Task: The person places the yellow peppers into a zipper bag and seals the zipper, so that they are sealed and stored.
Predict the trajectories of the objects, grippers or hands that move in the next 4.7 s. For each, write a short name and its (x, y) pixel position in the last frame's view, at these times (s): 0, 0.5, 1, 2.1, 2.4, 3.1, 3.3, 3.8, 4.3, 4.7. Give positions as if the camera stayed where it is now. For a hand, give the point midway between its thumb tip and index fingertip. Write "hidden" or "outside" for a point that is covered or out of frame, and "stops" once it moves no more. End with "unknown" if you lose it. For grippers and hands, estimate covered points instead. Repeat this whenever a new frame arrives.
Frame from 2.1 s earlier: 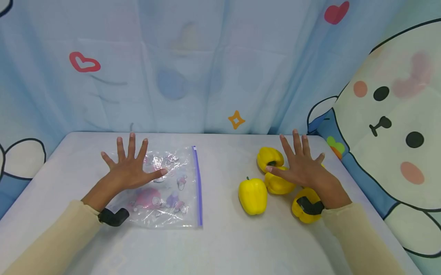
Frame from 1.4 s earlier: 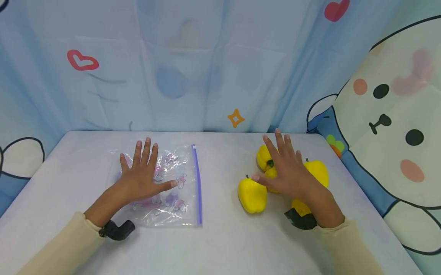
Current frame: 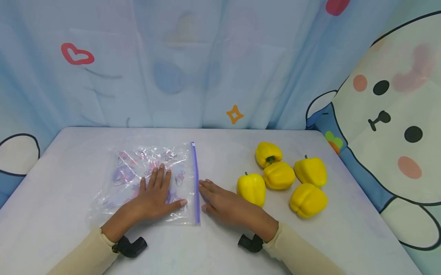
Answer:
clear zipper bag with purple seal: (150, 184) (150, 186) (150, 185) (144, 185) (143, 185) (144, 184) (145, 182) (164, 163) (166, 161) (169, 158)
left hand: (191, 183) (189, 187) (190, 187) (185, 191) (185, 195) (191, 198) (191, 193) (187, 174) (182, 168) (178, 165)

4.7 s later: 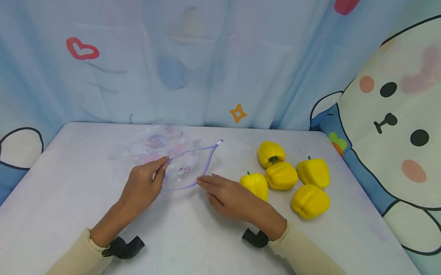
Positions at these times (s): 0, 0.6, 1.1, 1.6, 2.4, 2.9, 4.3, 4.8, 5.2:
clear zipper bag with purple seal: (172, 155) (178, 156) (176, 153) (176, 153) (188, 150) (191, 151) (187, 155) (190, 153) (194, 153)
yellow bell pepper: (254, 188) (254, 188) (254, 188) (247, 191) (255, 173) (265, 154) (209, 174) (207, 168) (211, 163)
left hand: (181, 162) (176, 157) (171, 152) (168, 149) (177, 142) (182, 141) (188, 143) (194, 146) (197, 148)
right hand: (216, 187) (247, 168) (255, 169) (257, 177) (266, 165) (275, 150) (221, 174) (220, 167) (222, 163)

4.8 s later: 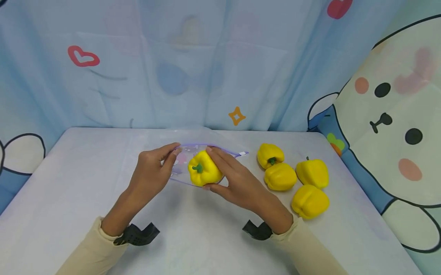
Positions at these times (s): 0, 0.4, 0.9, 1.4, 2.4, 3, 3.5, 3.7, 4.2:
clear zipper bag with purple seal: (189, 156) (194, 156) (198, 154) (202, 155) (202, 162) stops
yellow bell pepper: (205, 169) (208, 164) (209, 165) (201, 161) (192, 149) stops
right hand: (219, 169) (221, 164) (222, 165) (225, 163) (263, 162) (309, 181) (324, 188) (322, 189) (317, 190)

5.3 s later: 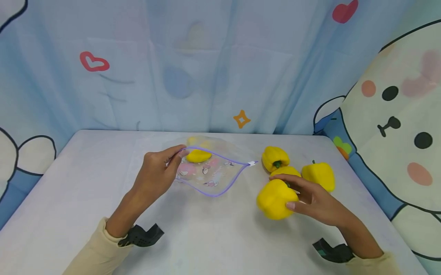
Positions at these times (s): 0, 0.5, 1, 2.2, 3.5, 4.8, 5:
yellow bell pepper: (199, 150) (199, 150) (199, 150) (200, 147) (189, 142) stops
yellow bell pepper: (277, 199) (259, 192) (227, 194) (217, 180) (202, 159) stops
right hand: (289, 187) (276, 182) (245, 183) (227, 174) (225, 168) (294, 167) (300, 166)

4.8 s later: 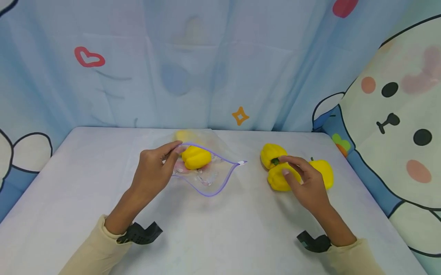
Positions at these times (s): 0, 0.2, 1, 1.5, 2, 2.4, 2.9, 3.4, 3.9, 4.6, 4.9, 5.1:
yellow bell pepper: (282, 178) (282, 178) (283, 177) (282, 180) (275, 179) (268, 173) (262, 169) (246, 174) (218, 183) (209, 176) (209, 174) (210, 172)
right hand: (292, 165) (298, 164) (298, 167) (296, 171) (289, 170) (285, 165) (282, 162) (266, 167) (236, 176) (225, 169) stops

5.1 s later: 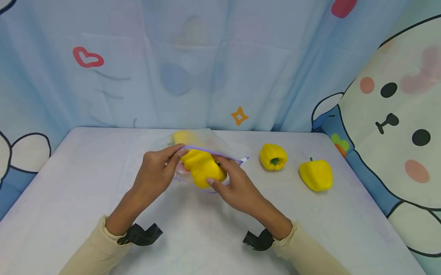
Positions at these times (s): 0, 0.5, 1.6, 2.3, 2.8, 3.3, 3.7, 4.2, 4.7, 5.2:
clear zipper bag with purple seal: (200, 159) (200, 159) (194, 165) stops
yellow bell pepper: (208, 172) (209, 174) (202, 175) (203, 175) (204, 176) (203, 176) (203, 176) (204, 175) (203, 175) (199, 176)
yellow bell pepper: (273, 157) (273, 157) (273, 157) (273, 157) (271, 158) (271, 158) (270, 156) (259, 154) (246, 164) (225, 180)
right hand: (221, 167) (222, 169) (221, 177) (270, 148) (281, 146) (284, 150) (282, 149) (273, 148) (262, 159) (243, 175)

